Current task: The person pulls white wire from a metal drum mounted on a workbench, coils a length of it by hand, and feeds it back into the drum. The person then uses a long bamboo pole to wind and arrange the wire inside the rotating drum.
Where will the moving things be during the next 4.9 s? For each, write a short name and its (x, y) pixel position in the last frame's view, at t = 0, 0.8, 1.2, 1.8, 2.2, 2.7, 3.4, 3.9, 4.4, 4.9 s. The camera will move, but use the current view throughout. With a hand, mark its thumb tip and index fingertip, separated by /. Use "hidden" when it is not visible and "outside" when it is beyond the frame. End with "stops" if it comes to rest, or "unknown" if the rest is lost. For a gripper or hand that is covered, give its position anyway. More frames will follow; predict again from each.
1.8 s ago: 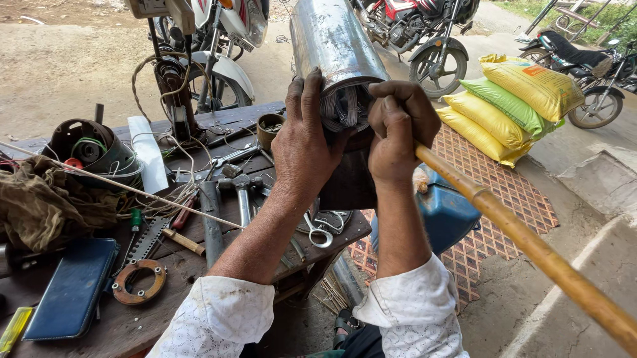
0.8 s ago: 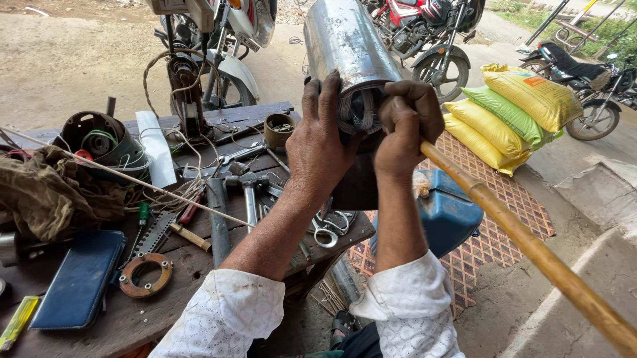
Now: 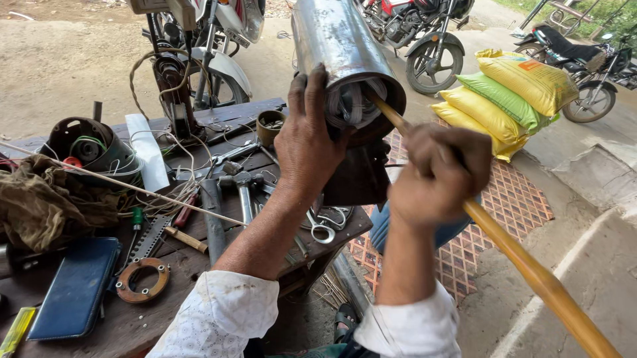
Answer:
long bamboo pole: (488, 224) (492, 178) (484, 241) (491, 216) (488, 211) (491, 187) (498, 235) (499, 243) (522, 308) (534, 320)
shiny metal drum with white wire windings: (344, 60) (338, 64) (341, 60) (338, 62) (338, 64) (340, 66) (341, 60) (343, 60) (360, 87) (345, 111)
left hand: (352, 130)/(317, 67) (355, 131)/(316, 68) (354, 133)/(318, 69) (358, 129)/(317, 66) (357, 129)/(317, 68) (356, 130)/(316, 69) (354, 129)/(318, 67) (352, 127)/(317, 65) (351, 87)/(364, 41) (345, 96)/(375, 93)
right hand: (441, 150)/(435, 142) (389, 97)/(379, 94) (446, 187)/(441, 175) (395, 105)/(387, 93) (394, 104)/(386, 94) (386, 97)/(375, 94) (423, 157)/(424, 149) (423, 183)/(415, 177) (559, 335)/(551, 320) (537, 331)/(516, 312)

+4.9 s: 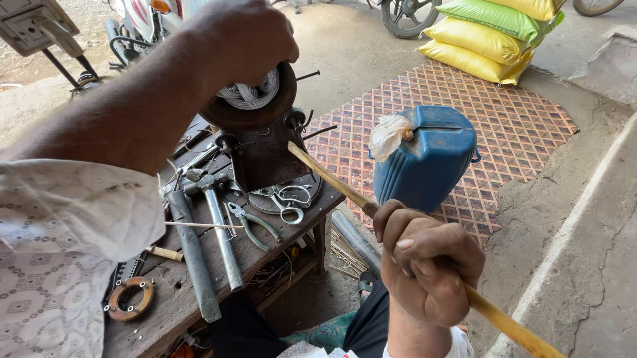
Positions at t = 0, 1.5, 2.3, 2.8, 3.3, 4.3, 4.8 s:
long bamboo pole: (428, 254) (407, 188) (376, 155) (367, 123) (349, 72) (364, 120) (352, 82)
shiny metal drum with white wire windings: (254, 87) (241, 61) (219, 51) stops
left hand: (252, 72)/(283, 60) (220, 88)/(198, 43) (247, 140)/(227, 85) (243, 155)/(249, 100) (251, 166)/(258, 124) (248, 159)/(264, 141) (252, 154)/(248, 131)
right hand: (433, 264)/(409, 250) (460, 192)/(447, 181) (290, 87)/(278, 79) (278, 66)/(261, 58) (274, 41)/(258, 40) (252, 62)/(237, 51) (265, 43)/(252, 56)

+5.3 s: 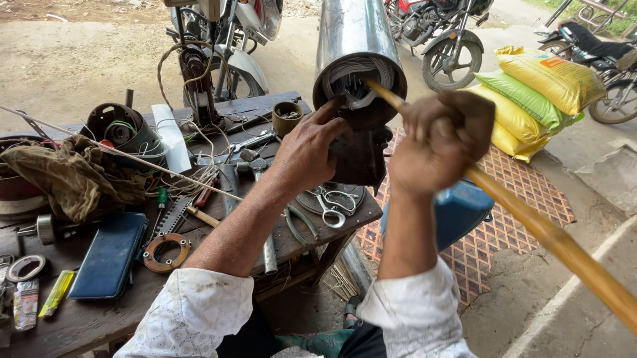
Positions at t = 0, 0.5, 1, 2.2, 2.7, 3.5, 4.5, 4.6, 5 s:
long bamboo pole: (498, 194) (499, 146) (496, 123) (493, 157) (490, 116) (488, 163) (492, 159) (496, 149) (499, 141)
left hand: (327, 157)/(344, 135) (318, 160)/(342, 151) (319, 160)/(342, 144) (323, 165)/(345, 158) (318, 167)/(353, 166) (319, 166)/(352, 160) (321, 169)/(354, 155) stops
right hand: (441, 122)/(442, 102) (429, 70)/(411, 73) (429, 54)/(406, 70) (473, 98)/(439, 106) (451, 64)/(419, 77) (450, 95)/(419, 101) (443, 93)/(420, 91) (426, 80)/(405, 81) (433, 72)/(412, 80)

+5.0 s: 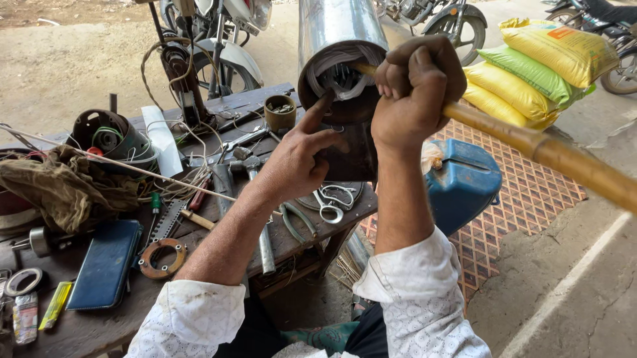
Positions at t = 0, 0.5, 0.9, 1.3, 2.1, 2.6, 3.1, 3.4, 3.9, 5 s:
long bamboo pole: (498, 129) (498, 140) (488, 171) (499, 181) (497, 224) (502, 146) (498, 231) (499, 203) (496, 171) (508, 188)
left hand: (313, 162)/(344, 148) (312, 163)/(344, 149) (314, 161)/(343, 143) (314, 161)/(338, 147) (315, 163)/(340, 142) (311, 159)/(337, 147) (315, 158)/(339, 137) (313, 158)/(339, 136) (312, 161)/(338, 141) (310, 159)/(336, 141)
right hand: (423, 57)/(400, 67) (412, 55)/(390, 63) (427, 88)/(406, 101) (415, 82)/(400, 80) (433, 136)/(418, 136) (424, 72)/(408, 73) (431, 140)/(428, 127) (397, 82)/(393, 67) (401, 78)/(389, 72) (409, 78)/(410, 50)

